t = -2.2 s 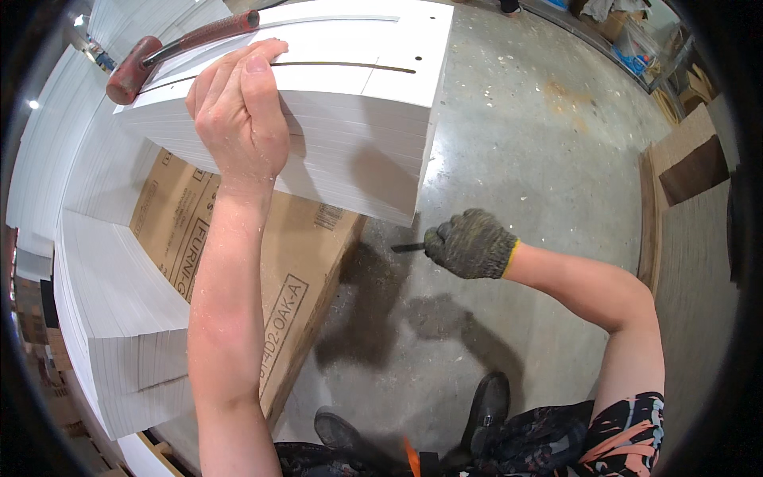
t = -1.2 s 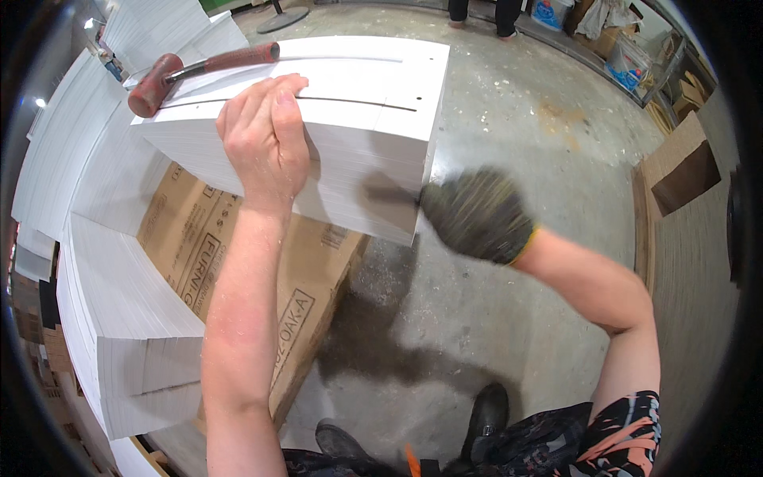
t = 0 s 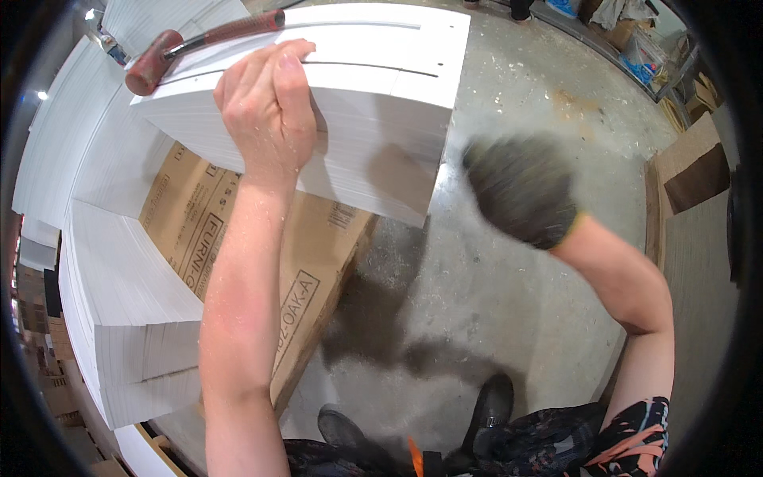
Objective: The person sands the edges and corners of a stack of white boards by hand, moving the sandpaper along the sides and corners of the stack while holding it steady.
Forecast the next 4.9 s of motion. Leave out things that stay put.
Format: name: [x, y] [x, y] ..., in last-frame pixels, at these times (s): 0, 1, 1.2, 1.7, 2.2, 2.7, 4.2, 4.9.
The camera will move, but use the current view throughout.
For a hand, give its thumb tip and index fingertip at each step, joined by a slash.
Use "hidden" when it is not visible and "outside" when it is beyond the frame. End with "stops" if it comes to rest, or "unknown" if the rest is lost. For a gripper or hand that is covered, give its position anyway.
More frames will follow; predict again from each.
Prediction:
yellow-handled knife with dark blade: hidden hidden [415, 220] [417, 219] [420, 219] [422, 218] [424, 238] [407, 161]
right hand: [485, 165]/[474, 143] [476, 164]/[458, 132] [442, 224]/[443, 209] [540, 87]/[533, 51] [515, 94]/[500, 43] [445, 224]/[450, 219] [445, 231]/[442, 213] [453, 143]/[436, 109]

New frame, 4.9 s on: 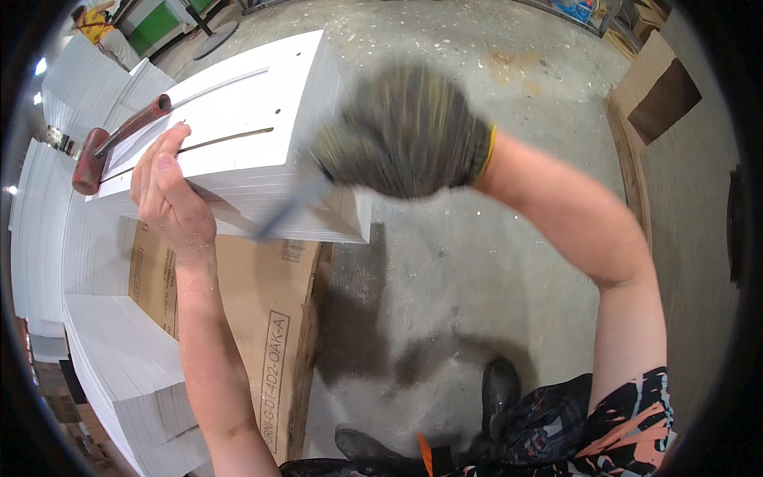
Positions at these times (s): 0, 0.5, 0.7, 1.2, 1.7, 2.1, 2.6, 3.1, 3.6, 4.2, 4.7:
yellow-handled knife with dark blade: [300, 203] [278, 201] [268, 201] [321, 224] [350, 237] [333, 229] [347, 240] [380, 259] [348, 156] [369, 240] [367, 258]
left hand: [162, 156]/[186, 131] [157, 161]/[180, 133] [158, 159]/[184, 130] [166, 157]/[188, 132] [167, 155]/[189, 129] [169, 150]/[193, 125] [162, 153]/[186, 127] [166, 149]/[190, 125] [165, 150]/[189, 128] [175, 146]/[198, 125] [173, 143]/[196, 122]
right hand: [343, 167]/[315, 141] [277, 92]/[276, 87] [317, 155]/[327, 137] [272, 49]/[262, 38] [370, 224]/[375, 218] [364, 215]/[367, 201] [375, 222]/[377, 214] [394, 247]/[390, 235] [386, 152]/[378, 129] [393, 236]/[396, 233] [385, 245]/[393, 240]

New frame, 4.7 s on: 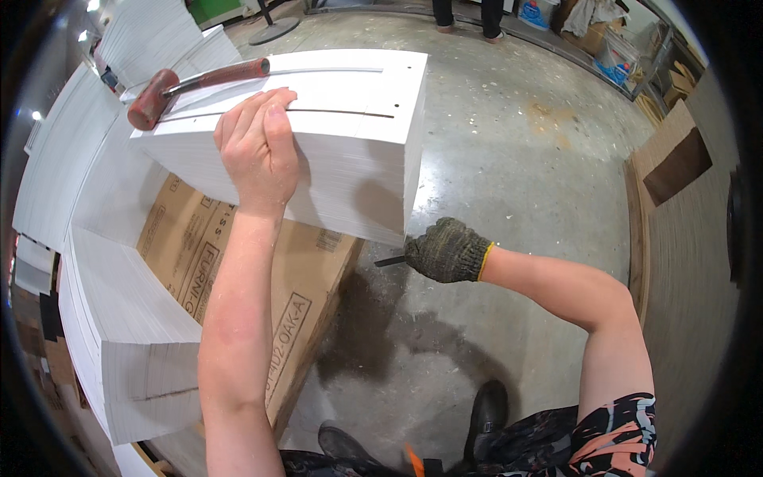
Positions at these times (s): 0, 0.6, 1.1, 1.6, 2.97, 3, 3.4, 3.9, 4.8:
yellow-handled knife with dark blade: [398, 259] [392, 257] [394, 244] [394, 270] hidden hidden [397, 251] [390, 191] [395, 227]
left hand: [274, 105]/[292, 97] [267, 109]/[284, 98] [268, 112]/[285, 103] [269, 107]/[288, 97] [262, 113]/[279, 102] [262, 114]/[279, 103] [264, 112]/[283, 97] [268, 109]/[285, 96] [262, 112]/[279, 101]
right hand: [416, 250]/[425, 247] [415, 257]/[421, 247] [416, 245]/[418, 240] [412, 266]/[416, 257] [450, 113]/[434, 72] [470, 94]/[445, 40] [414, 245]/[413, 241] [423, 173]/[437, 168] [415, 209]/[413, 206]

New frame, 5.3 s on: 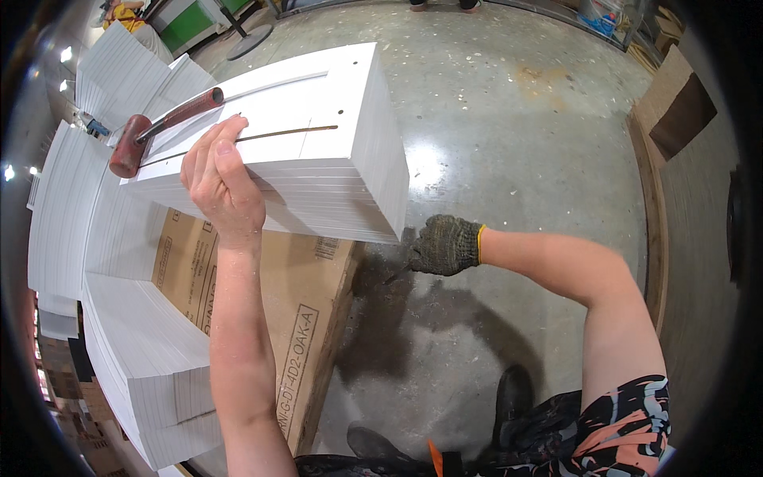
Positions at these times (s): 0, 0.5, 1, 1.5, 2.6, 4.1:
yellow-handled knife with dark blade: [403, 271] [403, 260] [403, 251] [376, 239] [322, 86] [315, 81]
right hand: [421, 258]/[425, 251] [413, 110]/[379, 71] [425, 251]/[424, 244] [402, 229]/[400, 212] [317, 132]/[346, 60] [373, 233]/[402, 191]

